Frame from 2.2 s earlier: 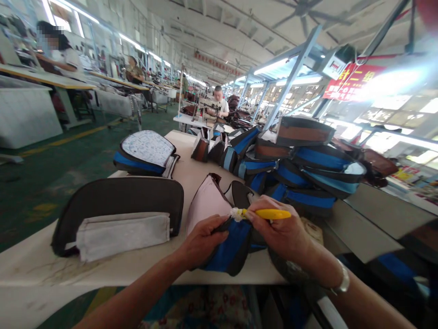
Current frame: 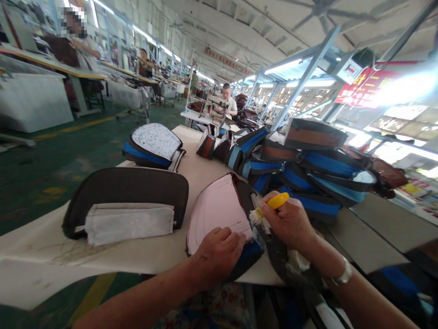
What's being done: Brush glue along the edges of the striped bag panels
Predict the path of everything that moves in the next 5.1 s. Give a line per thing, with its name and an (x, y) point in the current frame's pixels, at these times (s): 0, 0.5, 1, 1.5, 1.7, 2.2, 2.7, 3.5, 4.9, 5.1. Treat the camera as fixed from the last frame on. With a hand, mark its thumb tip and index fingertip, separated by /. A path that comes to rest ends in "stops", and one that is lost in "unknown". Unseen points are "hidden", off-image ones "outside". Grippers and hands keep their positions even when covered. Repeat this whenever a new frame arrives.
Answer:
yellow-handled glue brush: (270, 206) (259, 201) (261, 209) (255, 234) (252, 247) (223, 229) (242, 197) (324, 198) (309, 237) (330, 246)
blue-striped bag piece with pink side: (223, 224) (223, 224) (222, 226) (213, 231) (202, 232) (185, 232) (195, 247) (188, 256) (221, 230) (218, 242)
left hand: (241, 249)/(246, 238) (242, 255)/(244, 247) (240, 261)/(245, 250) (210, 228)/(217, 222) (195, 211)/(198, 203) (180, 207)/(182, 215) (190, 213)/(191, 225) (166, 197)/(166, 210) (247, 262)/(250, 256) (240, 267)/(250, 263)
right hand: (260, 204)/(261, 213) (251, 200)/(253, 207) (250, 210)/(257, 220) unknown

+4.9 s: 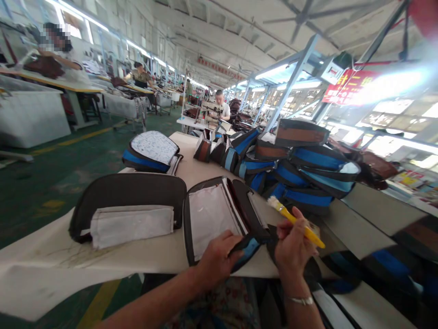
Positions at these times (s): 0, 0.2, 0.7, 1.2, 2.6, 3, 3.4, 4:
yellow-handled glue brush: (296, 222) (309, 225) (302, 254) (295, 247) (297, 237) (269, 244) (310, 231) (229, 213)
blue-striped bag piece with pink side: (218, 224) (215, 233) (212, 239) (213, 237) (211, 234) (208, 236) (203, 248) (171, 262)
left hand: (242, 250)/(245, 245) (235, 253)/(244, 249) (230, 237)/(238, 236) (228, 232)/(235, 224) (236, 255)/(240, 245) (237, 262)/(239, 257) (208, 235)/(217, 226) (176, 223)/(179, 212)
right hand: (303, 220)/(292, 210) (310, 218)/(295, 215) (283, 245)/(278, 247) (285, 239)/(279, 245) (269, 232)/(276, 248) (256, 236)/(275, 258) (296, 230)/(297, 224) (241, 210)/(225, 209)

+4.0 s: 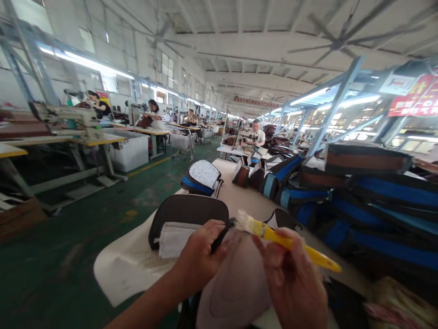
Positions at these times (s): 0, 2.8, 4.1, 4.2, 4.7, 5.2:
yellow-handled glue brush: (286, 241) hidden hidden outside outside outside
blue-striped bag piece with pink side: (231, 279) (235, 162) (233, 167) stops
blue-striped bag piece with dark side: (284, 222) (284, 222) (283, 235) (269, 231) (262, 241) (264, 237)
left hand: (234, 242)/(234, 233) (236, 161)/(232, 160) (301, 251)/(295, 252) (278, 250)/(271, 255) (272, 277)/(256, 254) (281, 267)/(278, 252)

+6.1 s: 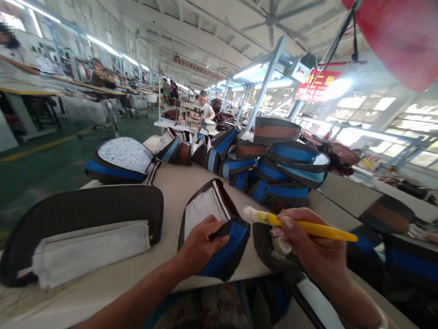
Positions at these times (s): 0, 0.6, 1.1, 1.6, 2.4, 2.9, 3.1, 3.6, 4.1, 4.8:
yellow-handled glue brush: (298, 225) (265, 240) (262, 248) (247, 237) (284, 237) (240, 241) (248, 236) (218, 244) (221, 212) (209, 222)
blue-striped bag piece with dark side: (214, 230) (213, 230) (209, 232) (211, 234) (209, 233) (208, 234) (210, 234) (198, 243) (193, 247) (194, 249)
left hand: (230, 236)/(231, 240) (224, 232)/(224, 239) (214, 228)/(218, 231) (215, 235)/(218, 239) (212, 246)/(218, 238) (221, 258)/(221, 258) (219, 259)/(220, 257) (168, 228)/(172, 227) (165, 235)/(174, 230) (171, 236)/(178, 234)
right hand: (283, 220)/(281, 217) (256, 240)/(251, 237) (255, 247)/(248, 244) (238, 236)/(232, 234) (260, 230)/(257, 229) (234, 234)/(239, 244) (231, 233)/(235, 244) (232, 231)/(223, 242) (230, 205)/(223, 218) (205, 216)/(205, 221)

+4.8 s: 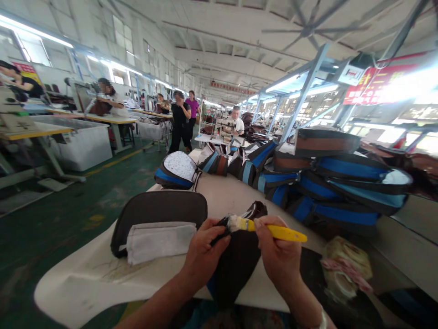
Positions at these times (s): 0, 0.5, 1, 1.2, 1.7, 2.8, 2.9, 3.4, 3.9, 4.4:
yellow-handled glue brush: (267, 229) (355, 247) outside (425, 298) (364, 281) (387, 237) (365, 231) (310, 243) (331, 243) (312, 257)
blue-striped bag piece with dark side: (236, 256) (246, 258) (246, 241) (245, 236) (251, 233) (253, 245) (255, 249) (255, 257) (258, 260) (260, 262)
left hand: (228, 236)/(234, 237) (229, 226)/(233, 226) (253, 195)/(253, 195) (240, 196)/(241, 193) (249, 268)/(243, 244) (261, 242)/(260, 246) (265, 246)/(263, 251) (267, 250)/(267, 255) (265, 251)/(264, 249) (263, 254)/(263, 249)
right hand: (263, 223)/(262, 228) (339, 235)/(337, 235) outside (401, 287)/(400, 290) (351, 270)/(355, 279) (372, 227)/(366, 229) (340, 223)/(338, 224) (299, 234)/(297, 236) (312, 237)/(311, 234) (301, 249)/(297, 247)

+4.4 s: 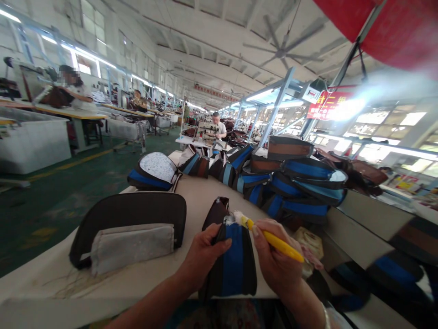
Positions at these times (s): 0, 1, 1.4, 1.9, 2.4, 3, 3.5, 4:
yellow-handled glue brush: (267, 236) (281, 237) (266, 242) (300, 224) (287, 212) (222, 237) (218, 244) (223, 211)
blue-striped bag piece with dark side: (230, 249) (223, 247) (222, 249) (226, 252) (221, 252) (203, 246) (207, 238) (205, 249)
left hand: (233, 241)/(234, 238) (239, 252)/(243, 243) (242, 256)/(244, 249) (230, 250)/(234, 242) (221, 243)/(224, 235) (189, 223)/(193, 223) (191, 221)/(186, 223) (195, 226)/(192, 234)
right hand: (260, 231)/(257, 230) (264, 235)/(262, 239) (260, 236)/(263, 248) (280, 221)/(281, 228) (270, 204)/(271, 210) (232, 223)/(228, 228) (228, 231)/(224, 237) (219, 207)/(220, 210)

